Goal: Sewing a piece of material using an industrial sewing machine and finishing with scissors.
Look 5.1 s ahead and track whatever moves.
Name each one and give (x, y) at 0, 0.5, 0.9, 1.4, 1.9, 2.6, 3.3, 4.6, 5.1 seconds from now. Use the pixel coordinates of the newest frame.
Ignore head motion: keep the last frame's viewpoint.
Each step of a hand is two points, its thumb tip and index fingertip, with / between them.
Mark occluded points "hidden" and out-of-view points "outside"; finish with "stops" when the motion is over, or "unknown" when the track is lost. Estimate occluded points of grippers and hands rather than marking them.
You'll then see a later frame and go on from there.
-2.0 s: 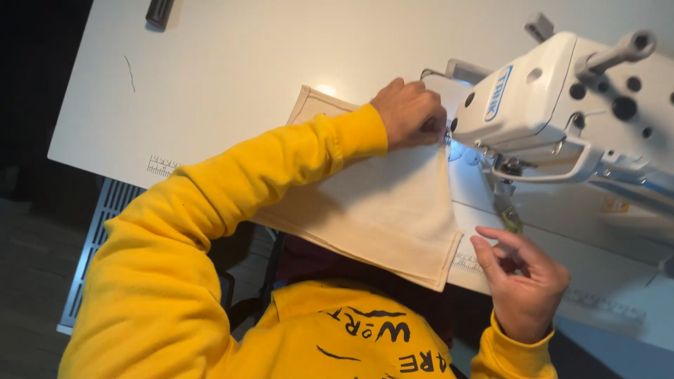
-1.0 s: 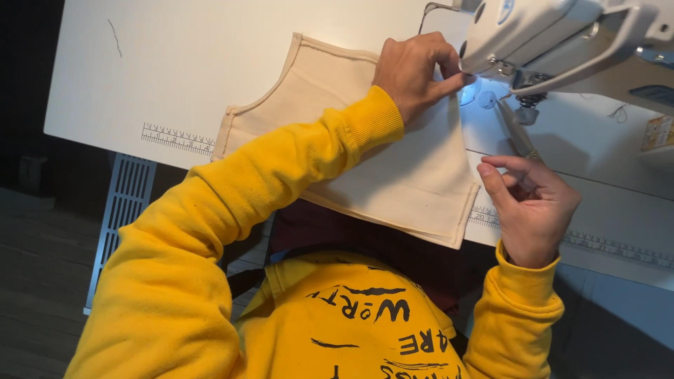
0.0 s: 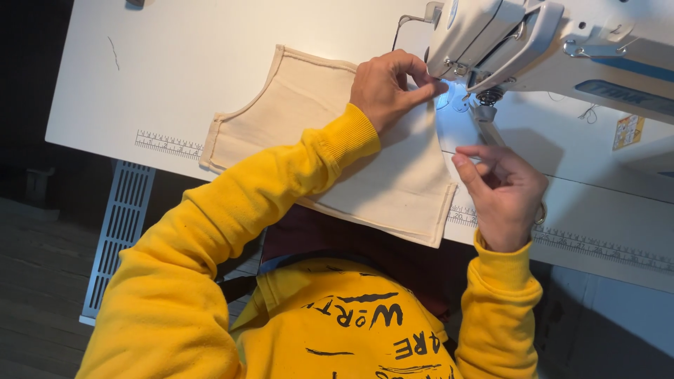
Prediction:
thin dark sewing thread: (443, 95) (441, 92) (438, 96) (443, 107) (435, 130) (456, 125) (461, 89) (437, 118) (466, 91)
left hand: (444, 89)/(426, 82) (437, 95)/(421, 95) (437, 107)/(420, 105) (441, 105)/(437, 104) (431, 129)/(426, 128) (428, 141)/(455, 124) (439, 90)/(442, 90) (432, 125)/(426, 114) (461, 91)/(454, 83)
right hand: (459, 157)/(465, 150) (441, 102)/(450, 87) (442, 92)/(451, 97) (438, 120)/(447, 121) (428, 140)/(435, 142) (439, 147)/(448, 140) (469, 91)/(501, 88) (440, 128)/(442, 112) (467, 98)/(476, 92)

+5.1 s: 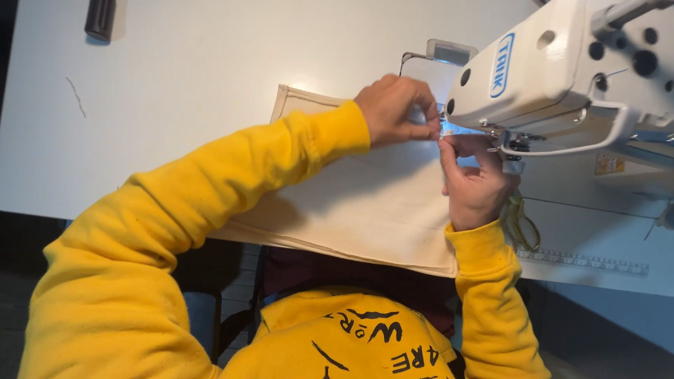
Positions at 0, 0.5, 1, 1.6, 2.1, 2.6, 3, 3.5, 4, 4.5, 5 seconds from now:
thin dark sewing thread: (440, 135) (448, 121) (445, 118) (448, 117) (447, 116) (448, 114) (444, 129) (440, 130) (447, 114) stops
left hand: (435, 135)/(427, 126) (435, 112)/(432, 107) (436, 117)/(432, 107) (437, 119)/(433, 108) (438, 119)/(434, 109) (438, 121)/(433, 109) (433, 125)/(439, 122) (433, 129)/(429, 126) (434, 115)/(435, 108) (435, 114)/(435, 105) (443, 108)/(440, 101)
right hand: (442, 141)/(449, 136) (457, 131)/(457, 127) (455, 126)/(454, 119) (465, 130)/(456, 122) (457, 129)/(452, 123) (454, 123)/(454, 119) (446, 136)/(452, 130) (438, 136)/(447, 128) (455, 122)/(456, 116) (451, 118)/(448, 111) (447, 117)/(445, 112)

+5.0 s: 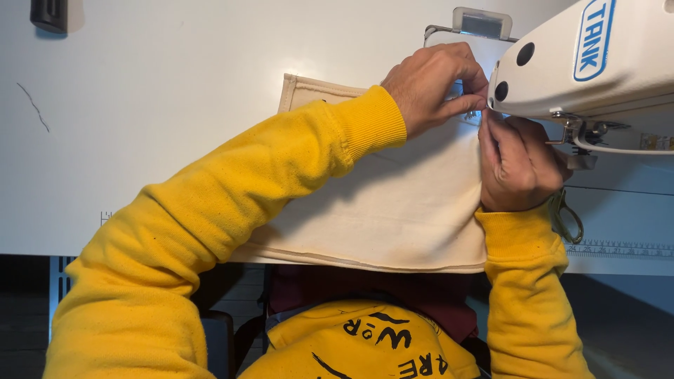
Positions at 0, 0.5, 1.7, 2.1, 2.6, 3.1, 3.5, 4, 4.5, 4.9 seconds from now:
thin dark sewing thread: (485, 107) (490, 112) (488, 136) (479, 128) (475, 122) (479, 122) (478, 124) (487, 127) (488, 128) hidden
left hand: (482, 103)/(477, 94) (486, 107)/(474, 96) (466, 129)/(481, 123) (471, 122)/(465, 112) (460, 106)/(461, 98) (467, 126)/(462, 109) (463, 110)/(461, 103) (466, 110)/(452, 109) (473, 127)/(461, 113) (463, 156)/(466, 141)
right hand: (489, 115)/(490, 110) (490, 128)/(492, 117) (485, 146)/(499, 137) (475, 143)/(486, 135) (471, 136)/(486, 117) (474, 135)/(497, 111) (477, 136)/(507, 111) (483, 139)/(530, 107) (481, 141)/(534, 103) (477, 146)/(500, 123)

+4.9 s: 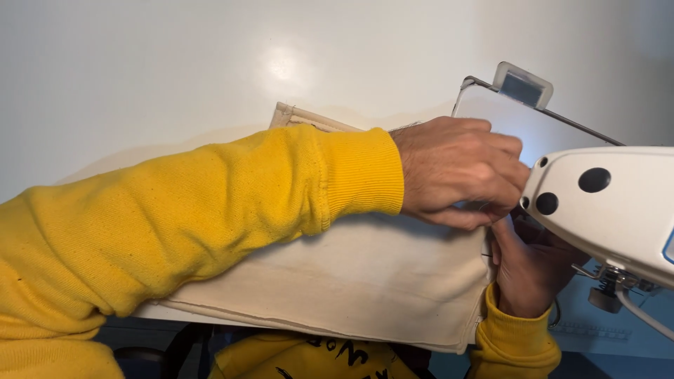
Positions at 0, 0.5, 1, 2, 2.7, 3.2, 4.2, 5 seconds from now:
left hand: (488, 225)/(495, 209) (497, 190)/(489, 173) (499, 187)/(474, 178) (489, 203)/(493, 186) (479, 212)/(502, 184) (485, 211)/(496, 187) (501, 173)/(487, 158) (505, 174)/(478, 164)
right hand: (497, 206)/(529, 188) (496, 206)/(529, 188) (497, 209)/(546, 186) (481, 253)/(499, 255) (490, 214)/(518, 196) (493, 214)/(521, 196) (497, 225)/(528, 205) (498, 222)/(541, 201)

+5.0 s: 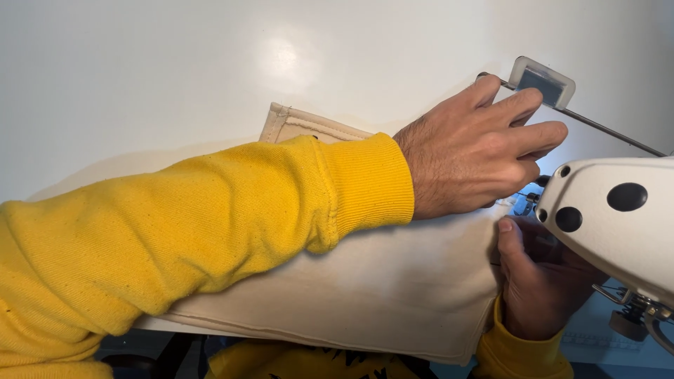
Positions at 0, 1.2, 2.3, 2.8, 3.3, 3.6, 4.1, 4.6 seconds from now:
right hand: (506, 222)/(553, 201) (507, 224)/(556, 202) (507, 219)/(558, 197) (508, 220)/(566, 198) (509, 219)/(565, 199) (508, 221)/(563, 199) (509, 219)/(561, 200) (517, 198)/(549, 188)

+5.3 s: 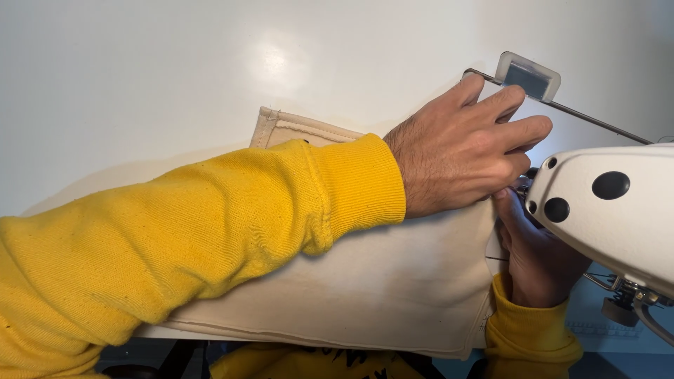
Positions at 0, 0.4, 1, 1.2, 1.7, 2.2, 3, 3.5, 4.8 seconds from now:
cream fabric piece: (345, 248) (345, 248) (345, 248) (342, 243) (344, 236) (348, 234) (362, 215) (367, 206) (358, 215)
thin dark sewing thread: hidden hidden hidden (508, 186) (495, 179) (496, 175) (502, 149) hidden hidden
left hand: (505, 171)/(489, 153) (497, 177)/(473, 165) (498, 170)/(483, 159) (498, 191)/(484, 173) (482, 201)/(476, 180) (483, 193)/(491, 174) (490, 141)/(480, 119) (464, 134)/(475, 108) (436, 231)/(469, 169)
right hand: (504, 192)/(535, 180) (508, 193)/(539, 177) (502, 200)/(539, 180) (499, 209)/(537, 178) (490, 213)/(516, 186) (485, 199)/(502, 176) (465, 216)/(488, 172) (468, 221)/(509, 178) (437, 222)/(475, 179)

